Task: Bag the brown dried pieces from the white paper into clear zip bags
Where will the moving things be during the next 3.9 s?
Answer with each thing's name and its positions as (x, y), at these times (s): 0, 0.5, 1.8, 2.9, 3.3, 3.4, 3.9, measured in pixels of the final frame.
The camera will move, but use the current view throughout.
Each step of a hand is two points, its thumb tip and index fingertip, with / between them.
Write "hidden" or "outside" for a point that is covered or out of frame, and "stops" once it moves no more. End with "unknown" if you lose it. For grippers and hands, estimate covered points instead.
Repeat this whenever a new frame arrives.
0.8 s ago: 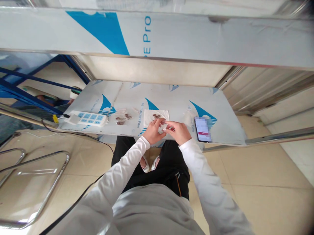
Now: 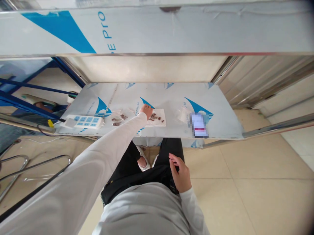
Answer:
small clear zip bag: (153, 111) (155, 114) (156, 111) (167, 115) (177, 114) stops
left hand: (153, 113)/(154, 112) (160, 116)/(159, 115) (155, 113)/(155, 114) (140, 127)/(138, 128) (123, 119)/(118, 115) (126, 118)/(122, 114) (129, 117)/(126, 117)
right hand: (172, 160)/(169, 155) (171, 160)/(168, 155) (169, 161)/(166, 155) (172, 114)/(173, 114) unknown

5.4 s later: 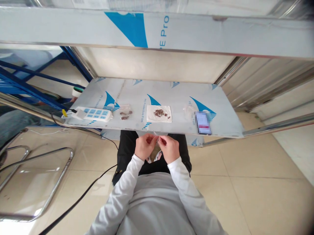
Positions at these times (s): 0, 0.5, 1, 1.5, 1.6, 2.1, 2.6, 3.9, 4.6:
small clear zip bag: (156, 136) (159, 135) (164, 120) (164, 108) (163, 109) (165, 109) hidden (184, 111) (179, 109)
small clear zip bag: hidden hidden hidden hidden hidden hidden hidden (125, 114) (147, 119)
left hand: (158, 138)/(156, 141) (157, 137)/(156, 141) (167, 125)/(168, 114) (161, 108)/(162, 107) (160, 108)/(162, 108) (167, 112)/(167, 109) unknown
right hand: (162, 138)/(158, 138) (162, 136)/(158, 133) (165, 121)/(164, 116) (172, 152)/(171, 146) (173, 153)/(172, 147) (173, 153)/(171, 148) (173, 152)/(171, 148) (189, 106)/(192, 108) (152, 116)/(152, 118)

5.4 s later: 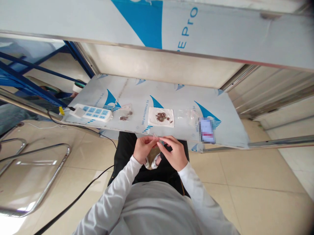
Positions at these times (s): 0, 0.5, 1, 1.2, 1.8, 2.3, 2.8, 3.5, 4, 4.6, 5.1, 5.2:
small clear zip bag: (158, 140) (161, 146) (161, 150) (160, 151) (159, 142) (164, 135) (162, 114) (166, 113) (165, 112) (167, 122) (193, 116) (192, 116)
left hand: (160, 139)/(159, 140) (163, 145)/(160, 148) (163, 146)/(160, 150) (161, 148)/(158, 151) (158, 146)/(156, 151) (168, 144)/(168, 125) (162, 117)/(162, 112) (173, 116)/(169, 113) (171, 114)/(169, 112) (167, 125)/(167, 115) (131, 116)/(127, 111) (128, 117)/(123, 112)
right hand: (159, 144)/(157, 139) (165, 142)/(163, 144) (162, 147)/(160, 150) (161, 146)/(160, 148) (165, 143)/(159, 142) (163, 138)/(161, 132) (175, 133)/(172, 129) (174, 151)/(171, 146) (172, 151)/(169, 147) (168, 127)/(169, 123) (193, 113)/(196, 112) (194, 113)/(197, 113)

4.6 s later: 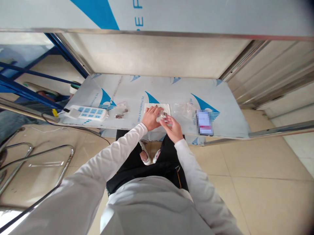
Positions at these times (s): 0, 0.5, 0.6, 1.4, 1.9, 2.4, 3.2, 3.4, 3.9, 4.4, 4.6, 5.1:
small clear zip bag: (161, 117) (189, 109) (189, 110) hidden hidden hidden hidden hidden hidden hidden hidden hidden
small clear zip bag: hidden (120, 111) (119, 113) (146, 128) (148, 140) (151, 148) (157, 135) (155, 129) (165, 116) (159, 105) stops
left hand: (162, 120)/(162, 110) (126, 114)/(122, 109) (124, 115)/(119, 110) (148, 134)/(144, 122) (152, 140)/(151, 142) (154, 147)/(153, 153) (155, 140)/(154, 144) (161, 142)/(158, 119) (164, 120)/(162, 112) (164, 109)/(163, 106) (165, 112)/(165, 107) (164, 112)/(164, 108)
right hand: (161, 122)/(164, 118) (189, 106)/(192, 105) (190, 107)/(194, 106) (152, 126)/(150, 124) (153, 145)/(149, 139) (154, 150)/(152, 155) (160, 135)/(157, 132) (157, 132)/(157, 127) (171, 117)/(171, 111) (170, 142)/(169, 137) (169, 144)/(168, 140) (168, 145)/(166, 141)

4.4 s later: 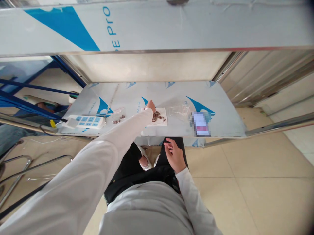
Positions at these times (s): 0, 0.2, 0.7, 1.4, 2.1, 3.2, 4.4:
small clear zip bag: (155, 110) (156, 111) (155, 110) (155, 109) (154, 118) hidden hidden
small clear zip bag: hidden hidden hidden hidden hidden (141, 119) (147, 131)
left hand: (159, 113)/(159, 110) (162, 116)/(161, 111) (160, 116)/(160, 112) (154, 115)/(156, 113) (149, 121)/(146, 123) (142, 132)/(140, 123) (148, 127)/(149, 130)
right hand: (166, 146)/(166, 140) (165, 148)/(164, 143) (165, 149)/(163, 145) (166, 148)/(164, 144) (160, 118)/(161, 119) (142, 118)/(142, 118) (148, 132)/(146, 130)

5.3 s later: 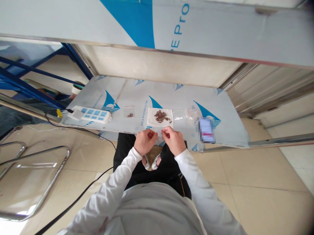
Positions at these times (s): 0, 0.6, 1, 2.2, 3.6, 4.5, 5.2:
small clear zip bag: (159, 135) (158, 135) (165, 128) (164, 111) (169, 116) (185, 115) (182, 115)
small clear zip bag: (129, 112) (129, 112) (129, 112) (129, 112) (129, 112) (133, 113) (154, 119)
left hand: (158, 133)/(156, 137) (163, 139)/(161, 132) (170, 136)/(170, 119) (166, 114)/(165, 114) (166, 121)/(167, 109) (133, 118)/(133, 115) (150, 122)/(151, 121)
right hand: (163, 133)/(161, 133) (163, 135)/(160, 130) (168, 128)/(164, 125) (176, 141)/(172, 139) (168, 121)/(169, 119) (188, 116)/(196, 110) (158, 120)/(154, 117)

